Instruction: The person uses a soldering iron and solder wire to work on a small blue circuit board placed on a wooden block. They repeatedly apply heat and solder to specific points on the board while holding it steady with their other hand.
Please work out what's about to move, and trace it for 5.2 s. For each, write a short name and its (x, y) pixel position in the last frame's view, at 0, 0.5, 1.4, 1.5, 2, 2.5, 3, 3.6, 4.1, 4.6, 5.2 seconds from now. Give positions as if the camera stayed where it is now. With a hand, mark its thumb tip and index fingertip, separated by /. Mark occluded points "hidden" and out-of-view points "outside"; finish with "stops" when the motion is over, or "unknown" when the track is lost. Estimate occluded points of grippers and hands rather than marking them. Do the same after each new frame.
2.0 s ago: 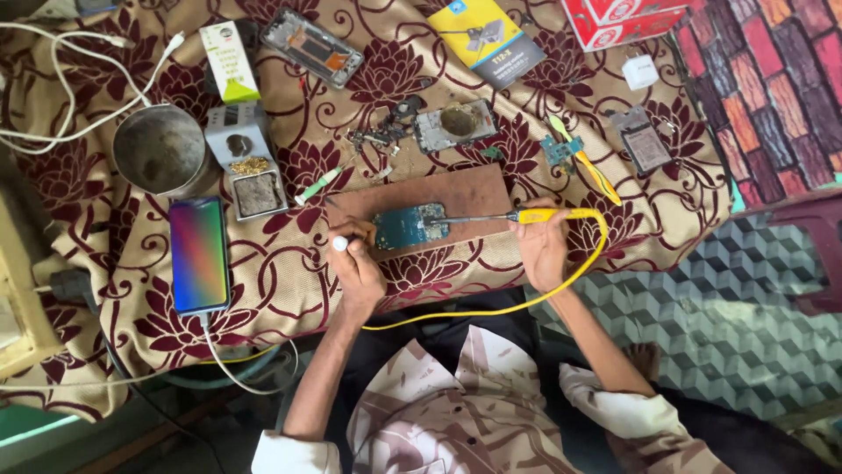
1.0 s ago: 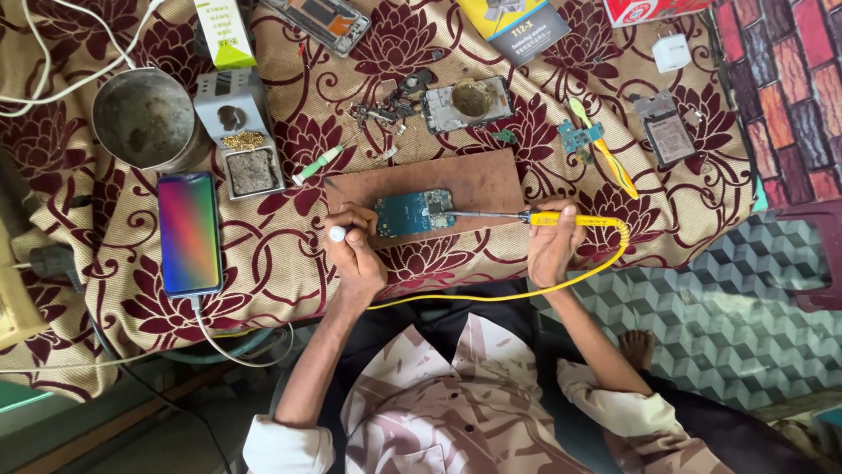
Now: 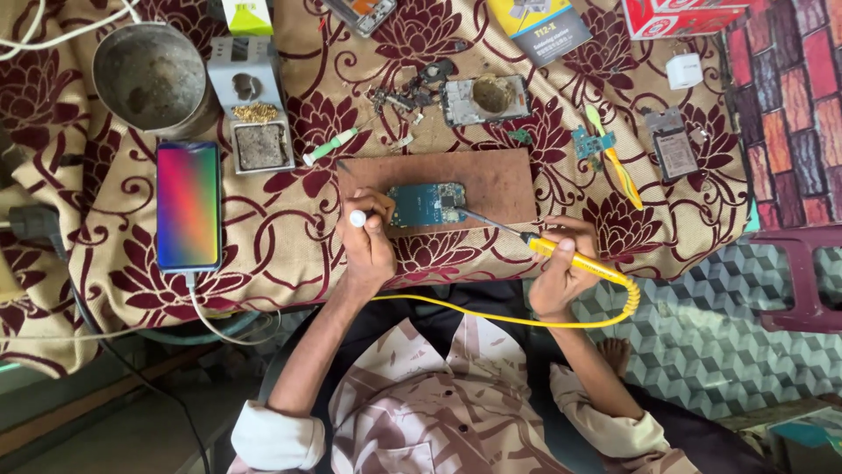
yellow soldering iron: (543, 246) (546, 255) (532, 233) (538, 228) (497, 238) (517, 229) (525, 231) (534, 207) (541, 130) (526, 130) (557, 190)
white-capped precision screwdriver: (359, 217) (360, 220) (359, 221) (360, 221) (369, 223) (358, 214) (356, 215) (357, 207) (357, 206) (353, 216) (336, 212)
left hand: (376, 217)/(379, 210) (377, 221)/(382, 213) (376, 219)/(380, 214) (377, 221)/(382, 215) (387, 220)/(387, 214) (375, 214)/(381, 209) (375, 215)/(378, 207) (374, 207)/(378, 198) (375, 206)/(377, 198) (371, 215)/(375, 208) (355, 214)/(361, 208)
right hand: (567, 239)/(548, 236) (569, 248)/(552, 243) (547, 219)/(544, 234) (559, 210)/(556, 231) (500, 233)/(505, 244) (530, 219)/(528, 233) (539, 220)/(537, 240) (550, 199)/(539, 205) (548, 127)/(541, 135) (534, 125)/(527, 140) (583, 186)/(558, 185)

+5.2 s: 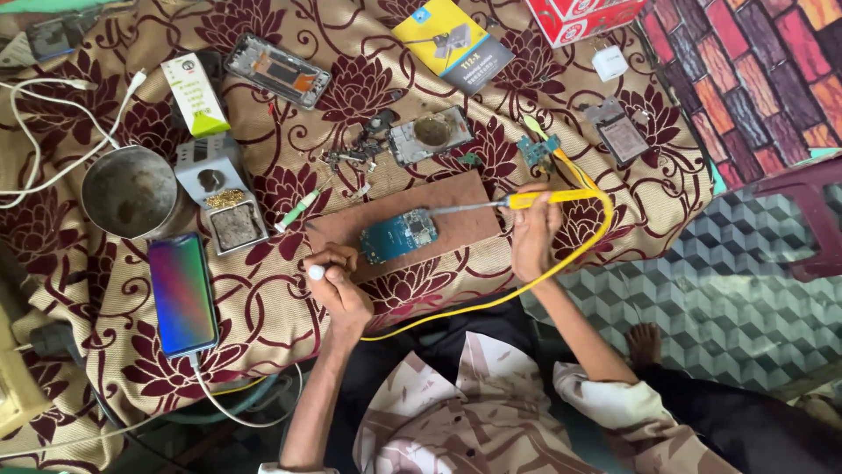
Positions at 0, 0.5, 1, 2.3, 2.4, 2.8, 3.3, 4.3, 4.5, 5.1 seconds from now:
yellow soldering iron: (524, 200) (518, 220) (518, 222) (492, 230) (491, 231) (497, 149) (487, 147) (512, 226) (510, 229) (486, 223)
right hand: (546, 192)/(524, 196) (544, 209)/(521, 213) (540, 210)/(520, 218) (486, 223)/(492, 226) (485, 226)/(493, 230) (498, 142)/(493, 145) (485, 143)/(483, 152) (527, 214)/(514, 220) (522, 216)/(513, 223) (484, 212)/(494, 223)

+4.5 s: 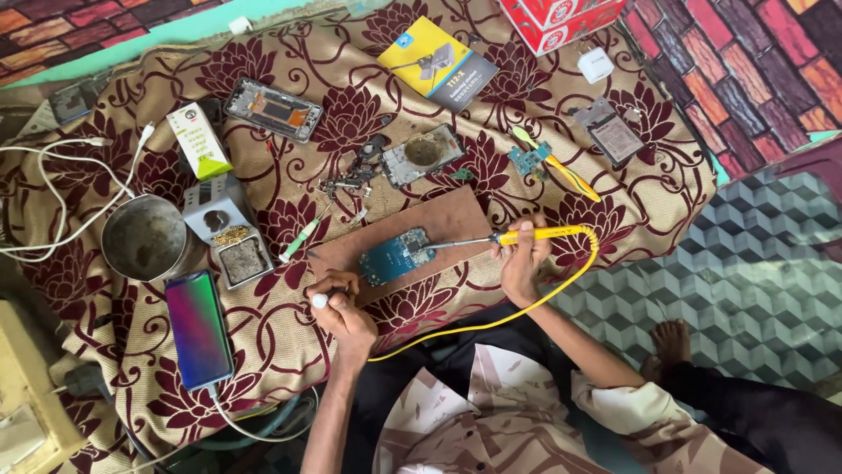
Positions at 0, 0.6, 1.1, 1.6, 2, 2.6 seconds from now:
yellow soldering iron: (514, 237) (487, 234) (462, 214) (489, 238) (483, 156) (504, 173)
right hand: (525, 223)/(517, 230) (484, 224)/(496, 233) (439, 227)/(446, 206) (489, 233)/(490, 232) (479, 150)/(481, 156) (513, 168)/(503, 164)

